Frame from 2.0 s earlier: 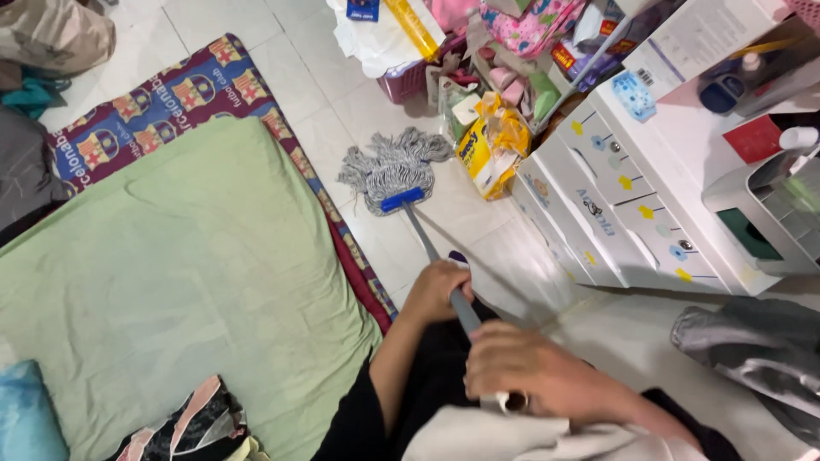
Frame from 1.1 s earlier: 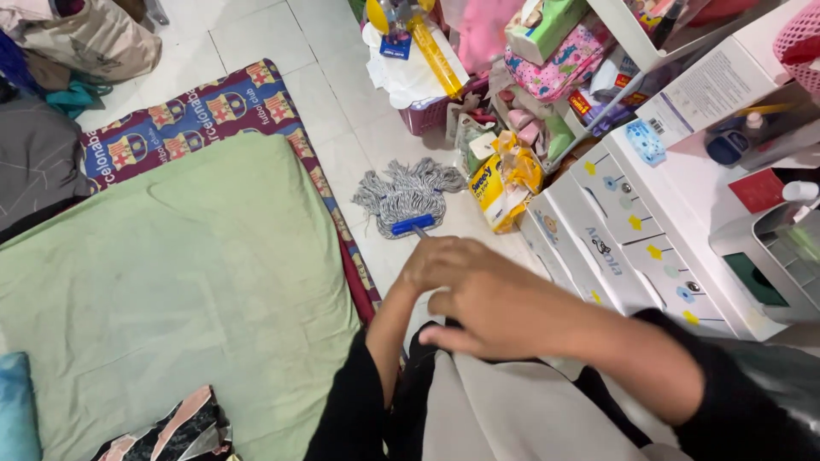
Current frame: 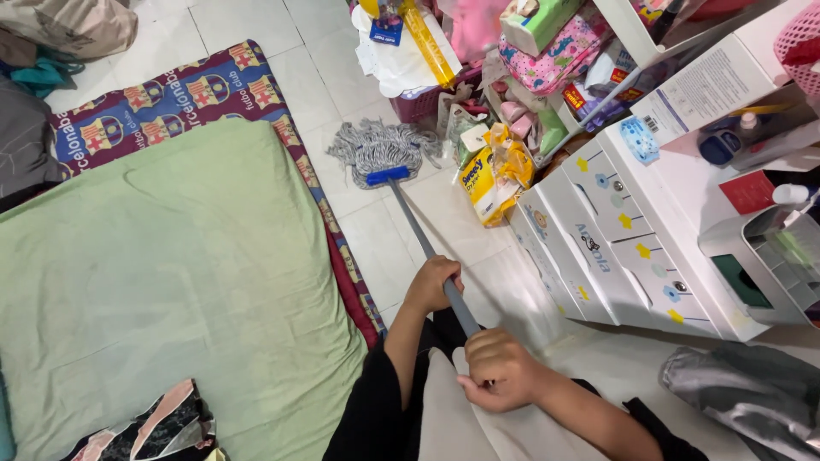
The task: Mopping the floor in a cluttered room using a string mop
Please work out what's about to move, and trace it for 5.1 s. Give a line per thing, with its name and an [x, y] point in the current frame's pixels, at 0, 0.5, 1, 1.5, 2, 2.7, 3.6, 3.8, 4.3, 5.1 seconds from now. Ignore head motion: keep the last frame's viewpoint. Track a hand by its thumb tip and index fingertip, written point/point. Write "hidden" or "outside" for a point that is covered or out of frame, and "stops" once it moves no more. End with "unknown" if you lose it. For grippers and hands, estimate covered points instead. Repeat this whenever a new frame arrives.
string mop with grey handle and blue clamp: [389, 177] [388, 200] [385, 212] [365, 168] [363, 163] [388, 236] [369, 183] [376, 197] [389, 226] [373, 184]
left hand: [456, 284]/[454, 287] [464, 312]/[466, 317] [458, 316]/[456, 321] [429, 263]/[425, 264] [431, 256]/[413, 263] [453, 321]/[434, 333] [438, 274]/[423, 287] [447, 285]/[430, 299] [453, 316]/[438, 333] [436, 282]/[422, 294]
right hand: [456, 376]/[492, 384] [475, 424]/[519, 426] [496, 443]/[524, 436] [423, 348]/[461, 348] [404, 345]/[442, 349] outside [452, 375]/[479, 373] [459, 398]/[492, 395] outside/[501, 456] [435, 376]/[471, 383]

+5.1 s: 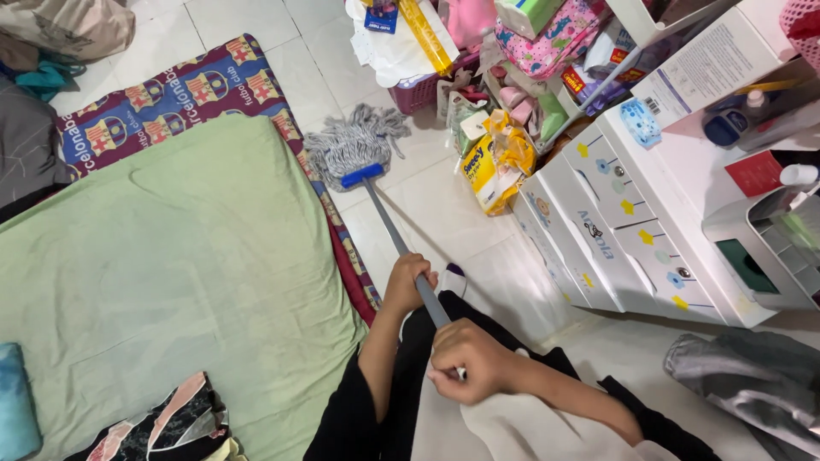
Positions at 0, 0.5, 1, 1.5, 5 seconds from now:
string mop with grey handle and blue clamp: [365, 177] [381, 230] [364, 203] [356, 198] [259, 5]
left hand: [435, 273]/[421, 285] [454, 326]/[437, 338] [432, 291]/[415, 300] [443, 287]/[429, 295] [335, 92]/[332, 109]
right hand: [428, 368]/[464, 374] [459, 458]/[489, 456] [412, 411]/[447, 410] [427, 394]/[467, 396] unknown

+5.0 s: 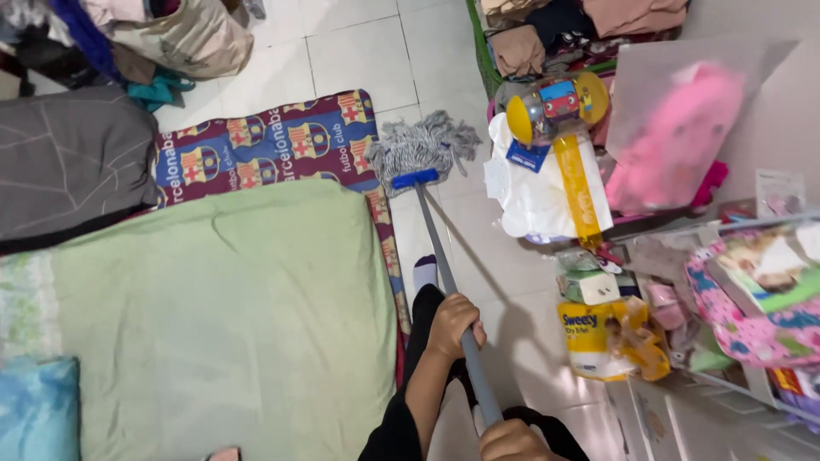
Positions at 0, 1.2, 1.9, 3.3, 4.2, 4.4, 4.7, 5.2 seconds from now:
string mop with grey handle and blue clamp: [416, 181] [393, 87] [439, 232] [447, 30] [503, 260] [507, 257] [494, 185] [466, 59]
left hand: [480, 318]/[470, 330] [452, 223]/[447, 229] [493, 363]/[472, 373] [468, 188]/[457, 184] [539, 365]/[521, 365] [535, 367]/[522, 369] [503, 308]/[494, 316] [481, 218]/[474, 221]

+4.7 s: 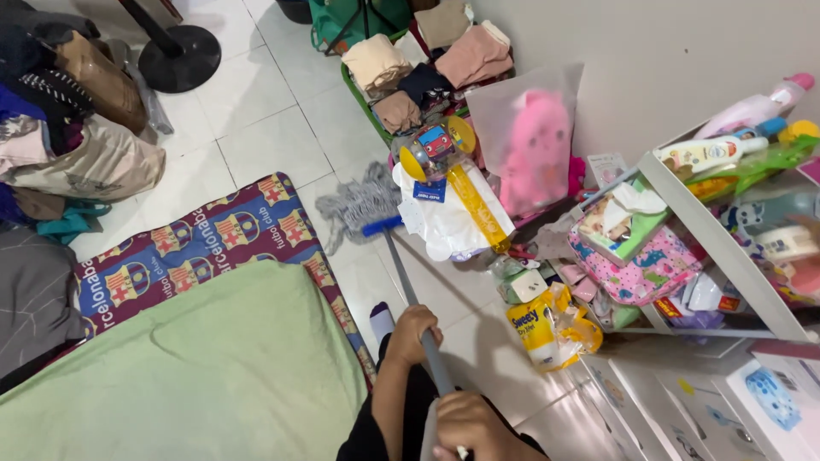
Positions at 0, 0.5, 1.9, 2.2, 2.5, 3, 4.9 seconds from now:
string mop with grey handle and blue clamp: [383, 227] [339, 135] [240, 47] [228, 3] outside outside [83, 42]
left hand: [434, 330]/[427, 340] [397, 257]/[391, 262] [321, 156]/[311, 159] [314, 113]/[304, 114] [299, 72]/[289, 70] [280, 62]/[273, 65] [189, 102]/[176, 106]
right hand: [430, 437]/[465, 445] [377, 307]/[404, 317] [226, 98]/[265, 122] [237, 32]/[264, 52] outside outside [93, 34]/[125, 56]

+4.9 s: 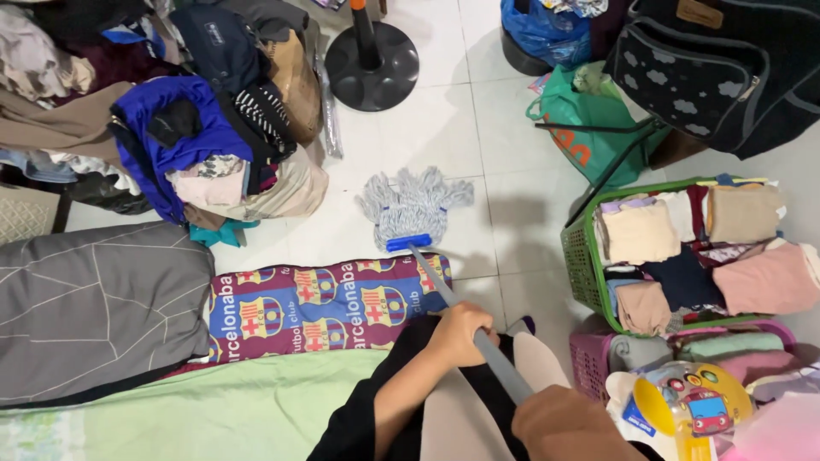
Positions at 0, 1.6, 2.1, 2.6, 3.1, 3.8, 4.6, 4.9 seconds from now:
string mop with grey handle and blue clamp: [410, 243] [378, 244] [369, 200] [369, 173] [353, 259] [319, 237] [265, 301] [300, 297]
left hand: [491, 334]/[476, 339] [455, 331]/[441, 336] [431, 293]/[432, 299] [437, 275]/[431, 280] [446, 338]/[429, 343] [428, 305]/[422, 312] [394, 338]/[380, 347] [429, 342]/[417, 343]
right hand: [547, 446]/[554, 451] [481, 434]/[505, 440] [424, 426]/[457, 411] [439, 374]/[463, 385] outside [408, 454]/[445, 452] outside outside

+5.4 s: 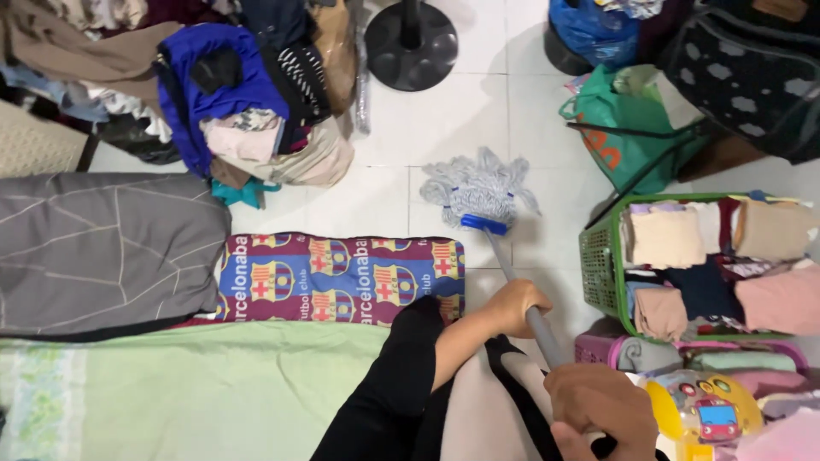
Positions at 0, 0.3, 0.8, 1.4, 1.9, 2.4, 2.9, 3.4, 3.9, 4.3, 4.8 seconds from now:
string mop with grey handle and blue clamp: [484, 225] [483, 224] [449, 219] [492, 103] outside outside outside outside outside outside outside
left hand: [538, 323]/[525, 315] [527, 336]/[512, 326] [486, 323]/[472, 309] [493, 231]/[484, 225] [530, 116]/[522, 111] [563, 115]/[555, 111] [567, 37]/[558, 35] outside outside outside outside
right hand: [553, 425]/[580, 438] [558, 412]/[554, 421] [493, 391]/[500, 396] [505, 255]/[524, 287] [593, 44]/[604, 74] outside/[673, 13] outside outside outside outside outside

